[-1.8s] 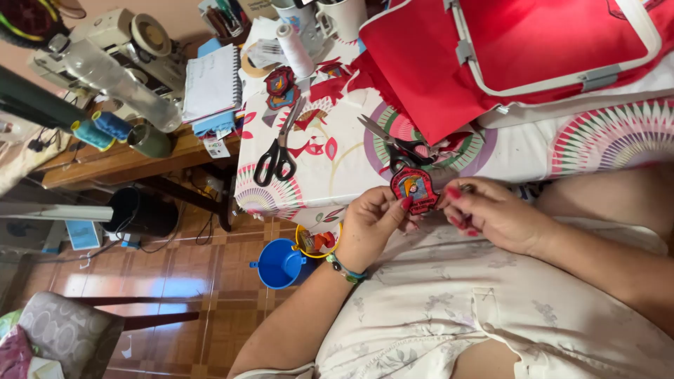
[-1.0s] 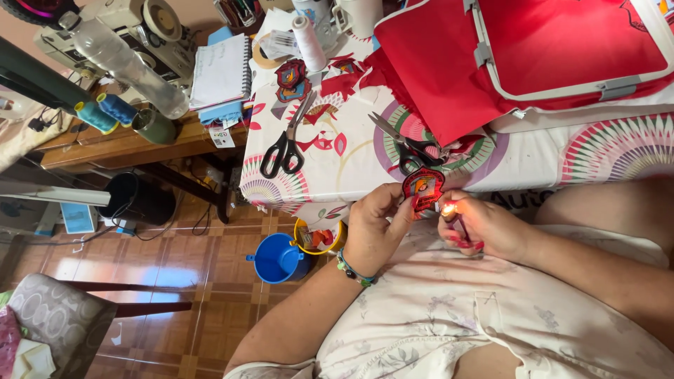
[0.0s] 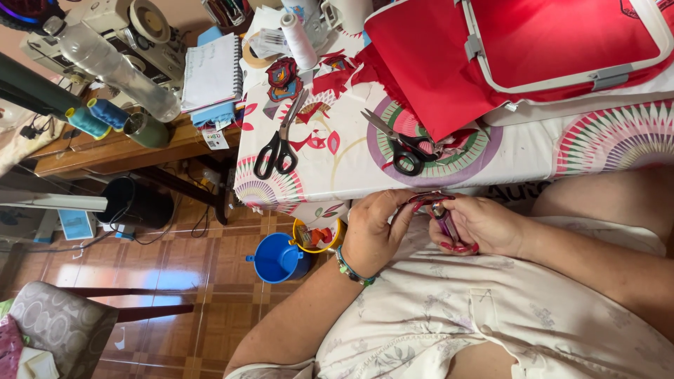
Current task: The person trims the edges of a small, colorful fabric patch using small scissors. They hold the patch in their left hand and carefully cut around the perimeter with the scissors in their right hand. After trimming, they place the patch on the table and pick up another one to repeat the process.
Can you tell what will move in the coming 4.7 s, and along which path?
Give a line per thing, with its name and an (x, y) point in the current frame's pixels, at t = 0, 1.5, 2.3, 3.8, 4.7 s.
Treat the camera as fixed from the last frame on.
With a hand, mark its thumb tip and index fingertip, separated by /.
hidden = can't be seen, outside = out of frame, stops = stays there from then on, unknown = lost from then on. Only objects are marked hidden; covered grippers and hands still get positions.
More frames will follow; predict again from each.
red embroidered patch: (427, 198) (408, 183) (412, 187) stops
left hand: (417, 203)/(415, 197) (405, 195)/(399, 179) (406, 200)/(399, 179) (409, 203)/(404, 184) (406, 205)/(402, 184)
right hand: (439, 197)/(436, 234) (441, 194)/(435, 202) (444, 196)/(437, 202) (448, 194)/(441, 193) (448, 192)/(441, 192)

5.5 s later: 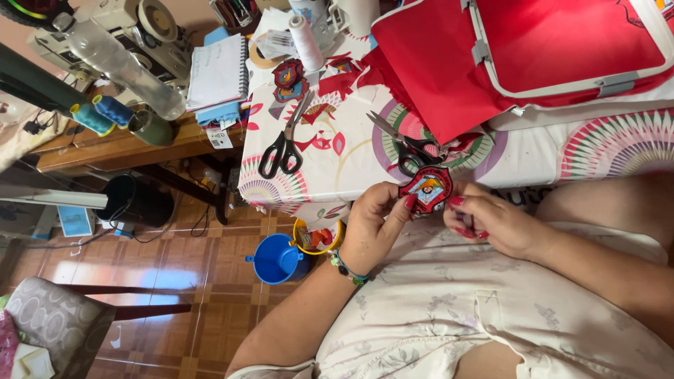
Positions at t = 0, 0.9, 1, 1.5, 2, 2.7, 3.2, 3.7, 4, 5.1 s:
red embroidered patch: (428, 189) (426, 190) (427, 192) (427, 191) (424, 190) (424, 192) (422, 193) (421, 196) (418, 199) (420, 209)
purple lighter: (464, 219) (441, 217) (441, 218) (440, 217) (440, 216) (444, 213) (448, 209) (451, 207) stops
left hand: (405, 196)/(406, 201) (406, 199)/(399, 199) (410, 201)/(403, 200) (411, 201)/(404, 196) (410, 201)/(402, 189) (408, 204)/(400, 190) (407, 204)/(399, 191) (405, 208)/(398, 193) (403, 209)/(397, 194) (405, 217)/(401, 199)
right hand: (455, 199)/(445, 204) (443, 202)/(434, 196) (442, 203)/(435, 197) (442, 202)/(432, 194) (442, 199)/(431, 196) (447, 198)/(442, 198) (451, 196)/(451, 196) stops

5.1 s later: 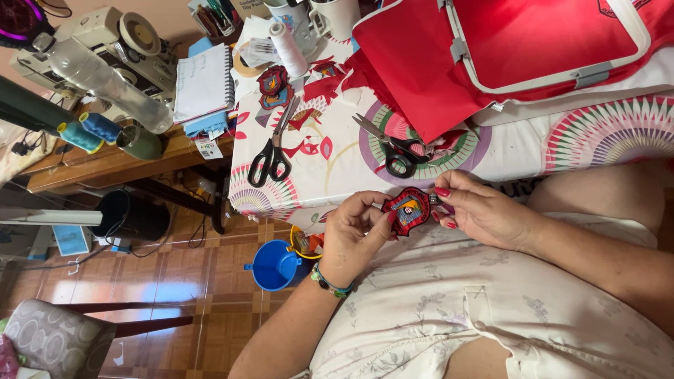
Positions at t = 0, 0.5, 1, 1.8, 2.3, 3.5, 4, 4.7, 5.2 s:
red embroidered patch: (408, 210) (404, 215) (417, 201) (401, 191) (403, 192) (402, 198) (395, 194) (403, 195) (403, 195)
purple lighter: (442, 203) (450, 196) (451, 189) (429, 221) (430, 219) (434, 215) (439, 219) (426, 220) (431, 217)
left hand: (393, 217)/(389, 200) (385, 213)/(386, 199) (413, 208)/(413, 200) (396, 192)/(394, 179) (396, 194)/(396, 181) (393, 200)/(390, 186) (386, 195)/(385, 196) (393, 199)/(387, 205) (393, 199)/(388, 206)
right hand: (440, 193)/(438, 193) (456, 170)/(434, 183) (431, 198)/(429, 196) (426, 207)/(416, 205) (426, 203)/(418, 203) (430, 194)/(423, 200) (436, 207)/(424, 209) (423, 206)/(414, 202) (427, 200)/(422, 201)

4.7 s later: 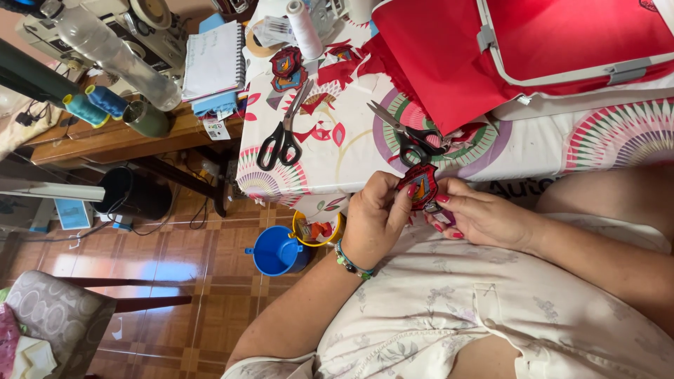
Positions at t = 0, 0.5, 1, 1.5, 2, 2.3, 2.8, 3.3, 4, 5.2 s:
left hand: (409, 190)/(402, 195) (409, 190)/(403, 197) (407, 192)/(403, 188) (406, 191)/(408, 182) (396, 185)/(392, 182) (400, 187)/(398, 171) (406, 192)/(402, 183) (406, 193)/(402, 186) stops
right hand: (438, 199)/(429, 195) (443, 193)/(437, 194) (444, 193)/(439, 193) (442, 198)/(436, 197) (448, 200)/(433, 200) (437, 212)/(427, 206) (429, 206)/(422, 202) (435, 200)/(432, 195) (437, 198)/(434, 194) (441, 193)/(436, 192)

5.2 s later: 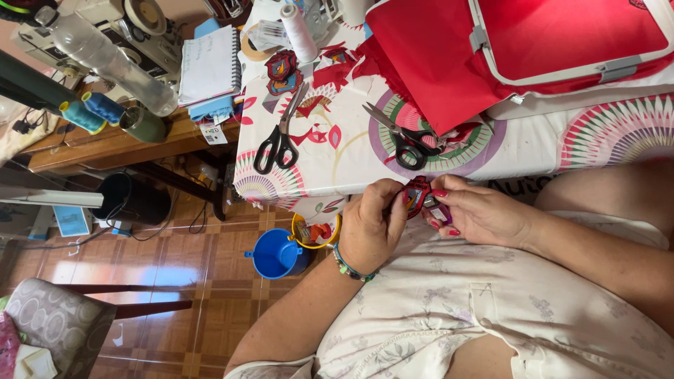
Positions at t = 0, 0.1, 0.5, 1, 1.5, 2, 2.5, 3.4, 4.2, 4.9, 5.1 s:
red embroidered patch: (416, 196) (416, 196) (416, 196) (416, 197) (412, 197) (413, 181) stops
purple lighter: (438, 211) (438, 210) (439, 209) (440, 207) (459, 189) (458, 203) (442, 212) (447, 208) (454, 211) (444, 209) (445, 208)
right hand: (436, 193)/(432, 192) (437, 193)/(432, 192) (438, 190)/(433, 190) (438, 188)/(434, 189) (452, 182)/(439, 184) (450, 181)/(439, 191) (441, 193)/(434, 195) (447, 187)/(438, 190) (450, 191)/(438, 193) (443, 188)/(438, 191) (445, 188)/(438, 190)

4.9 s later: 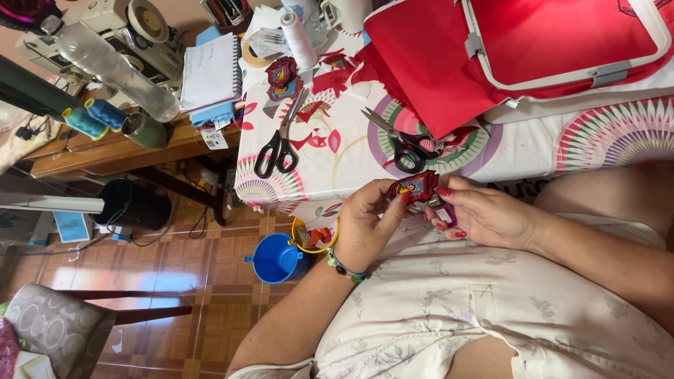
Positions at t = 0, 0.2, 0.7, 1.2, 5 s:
red embroidered patch: (414, 187) (413, 187) (412, 187) (414, 189) (313, 127)
left hand: (403, 196)/(402, 191) (402, 196)/(401, 190) (400, 197)/(399, 191) (405, 197)/(404, 191) (322, 142)/(314, 132)

